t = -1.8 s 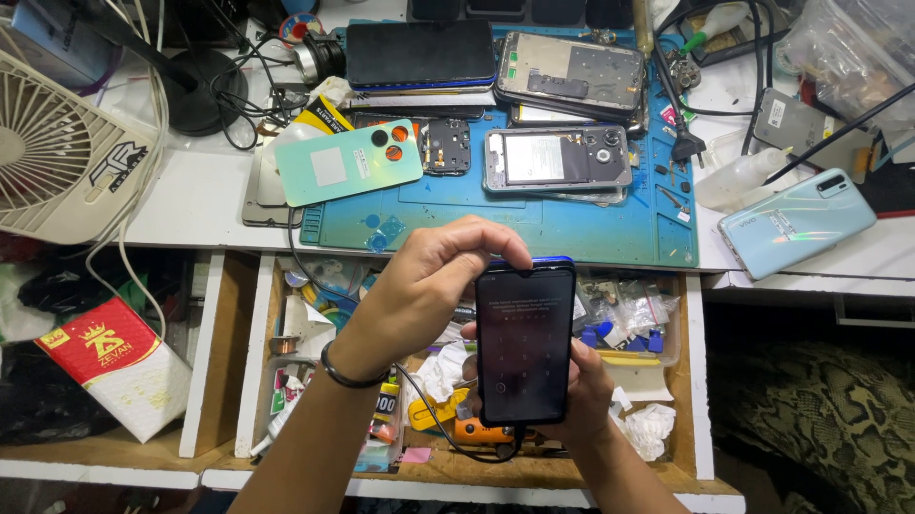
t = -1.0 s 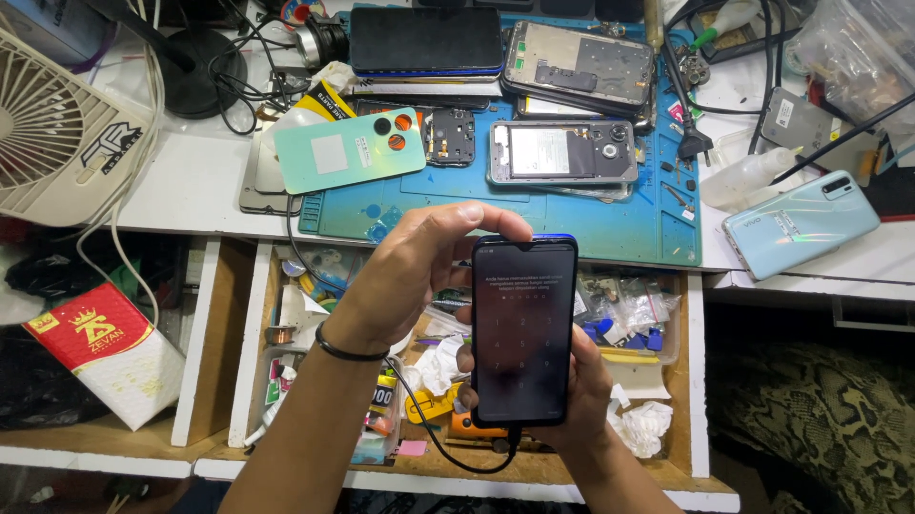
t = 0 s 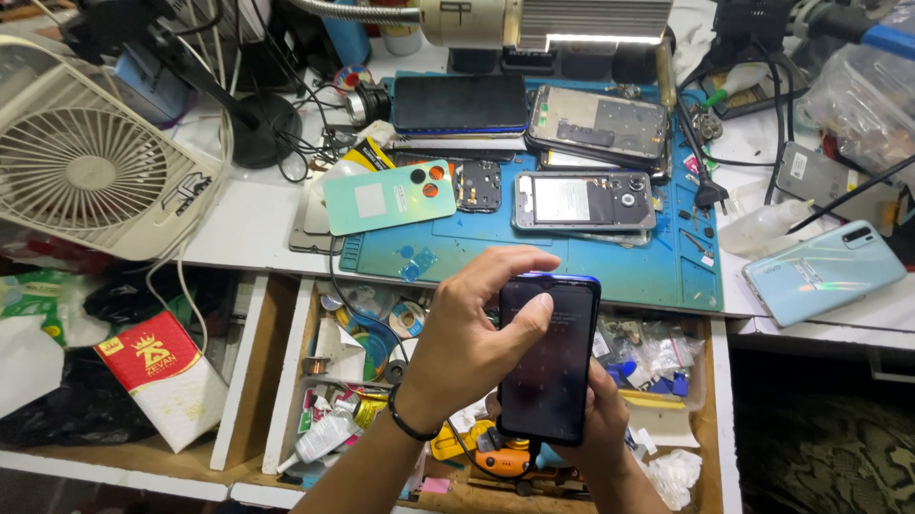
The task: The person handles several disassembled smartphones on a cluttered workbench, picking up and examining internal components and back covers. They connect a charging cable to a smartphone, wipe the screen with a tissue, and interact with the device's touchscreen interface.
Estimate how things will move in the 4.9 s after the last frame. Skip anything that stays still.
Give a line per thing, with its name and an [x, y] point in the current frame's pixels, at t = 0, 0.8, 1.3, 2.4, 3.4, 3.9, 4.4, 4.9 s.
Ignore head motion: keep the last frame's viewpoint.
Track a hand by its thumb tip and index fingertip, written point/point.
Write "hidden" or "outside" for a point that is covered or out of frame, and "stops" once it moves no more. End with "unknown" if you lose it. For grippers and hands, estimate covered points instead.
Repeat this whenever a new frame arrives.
blue smartphone with black screen and attached charging cable: [548, 358] [545, 360] [547, 359] [557, 339] [546, 338] stops
left hand: [545, 301]/[559, 269] [552, 297]/[564, 278] [554, 297]/[567, 283] [521, 286]/[539, 253] [500, 301]/[514, 258] [505, 300]/[516, 257] [532, 333]/[516, 261] [522, 338]/[517, 265]
right hand: [595, 362]/[539, 354] [586, 362]/[524, 357] [586, 360]/[521, 343] [596, 335]/[521, 318] [586, 330]/[514, 316] [588, 328]/[517, 309] [579, 333]/[517, 323] [580, 336]/[515, 323]

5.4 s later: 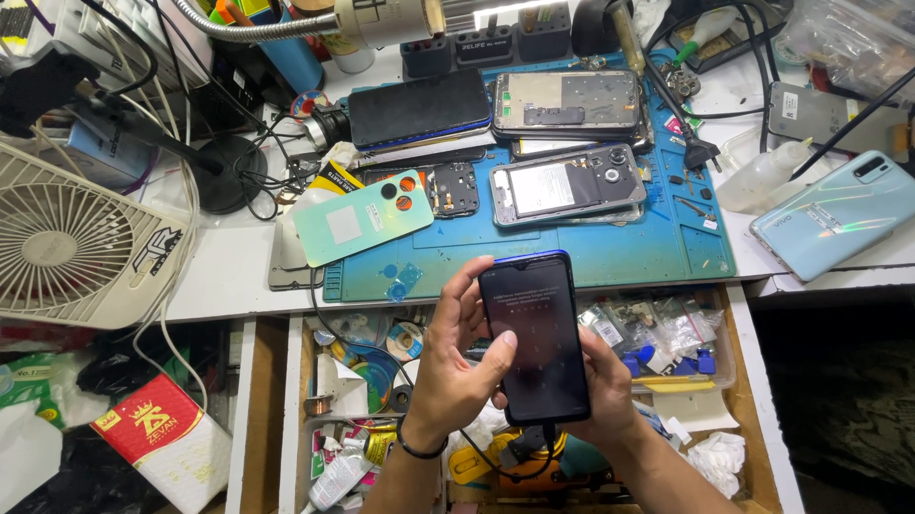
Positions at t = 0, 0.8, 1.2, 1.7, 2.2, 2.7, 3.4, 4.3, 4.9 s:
blue smartphone with black screen and attached charging cable: [535, 338] [534, 336] [566, 319] [554, 345] [545, 338] [542, 336] [537, 335] [514, 325] [477, 216]
left hand: [510, 339]/[489, 261] [510, 334]/[486, 256] [497, 319]/[462, 240] [527, 289]/[570, 278] [543, 259]/[574, 268] [545, 257]/[575, 270] [548, 261]/[577, 275] [528, 247]/[556, 258] [433, 154]/[475, 149]
right hand: [577, 327]/[503, 325] [576, 328]/[506, 328] [610, 322]/[547, 286] [602, 330]/[549, 304] [596, 324]/[538, 300] [591, 323]/[534, 300] [582, 318]/[520, 300] [555, 308]/[496, 300] [500, 184]/[444, 185]

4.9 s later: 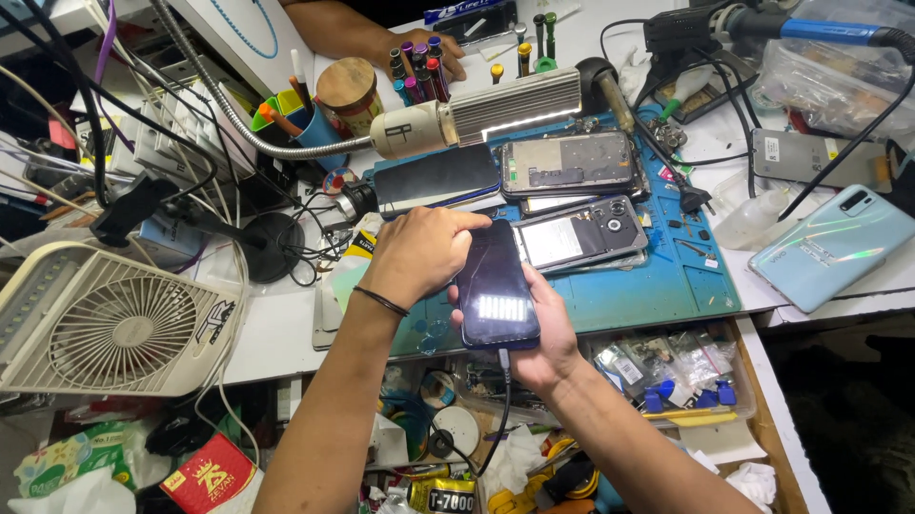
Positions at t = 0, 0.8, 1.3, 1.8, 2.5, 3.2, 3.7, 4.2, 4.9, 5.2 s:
right hand: [514, 258]/[466, 263] [498, 257]/[458, 258] stops

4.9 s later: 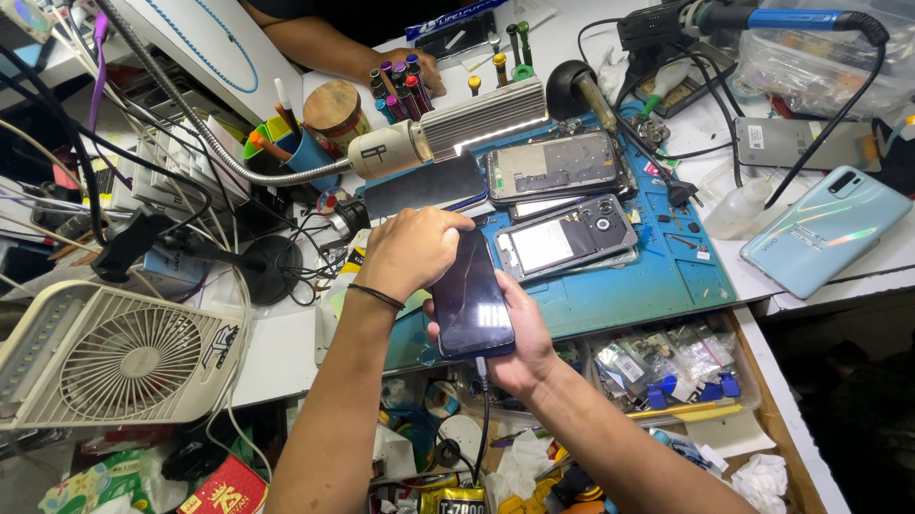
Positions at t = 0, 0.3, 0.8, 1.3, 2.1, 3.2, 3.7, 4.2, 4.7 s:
blue smartphone with black screen and attached charging cable: [470, 294] [472, 293] [472, 293] [472, 294] [509, 301] [510, 311] [575, 341] [675, 365] [584, 247]
left hand: [444, 232]/[473, 227] [444, 231]/[472, 226] [443, 227]/[472, 222] [444, 227]/[470, 221] [550, 362]/[445, 287] [556, 376]/[436, 296] [594, 403]/[537, 316] [674, 435]/[632, 332] [617, 277]/[559, 245]
right hand: [484, 269]/[443, 274] [485, 268]/[445, 273] [486, 267]/[443, 272] [486, 268]/[443, 271] [551, 292]/[493, 291] [558, 305]/[483, 298] [596, 366]/[562, 322] [699, 393]/[648, 352] [613, 231]/[569, 224]

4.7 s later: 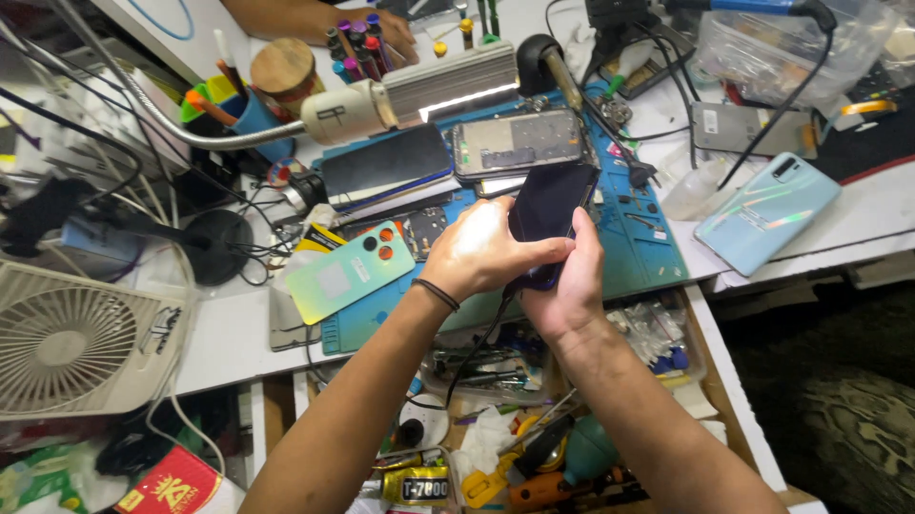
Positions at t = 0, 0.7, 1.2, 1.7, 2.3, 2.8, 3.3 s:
blue smartphone with black screen and attached charging cable: [549, 221] [487, 181] [484, 184] [483, 186] [482, 184] [483, 184] [493, 191]
left hand: [581, 250]/[524, 220] [499, 189]/[466, 209] [496, 193]/[464, 211] [491, 193]/[460, 209] [494, 195]/[461, 207] [498, 196]/[463, 209] [497, 212]/[457, 191]
right hand: [577, 207]/[534, 199] [512, 172]/[462, 165] [508, 176]/[463, 167] stops

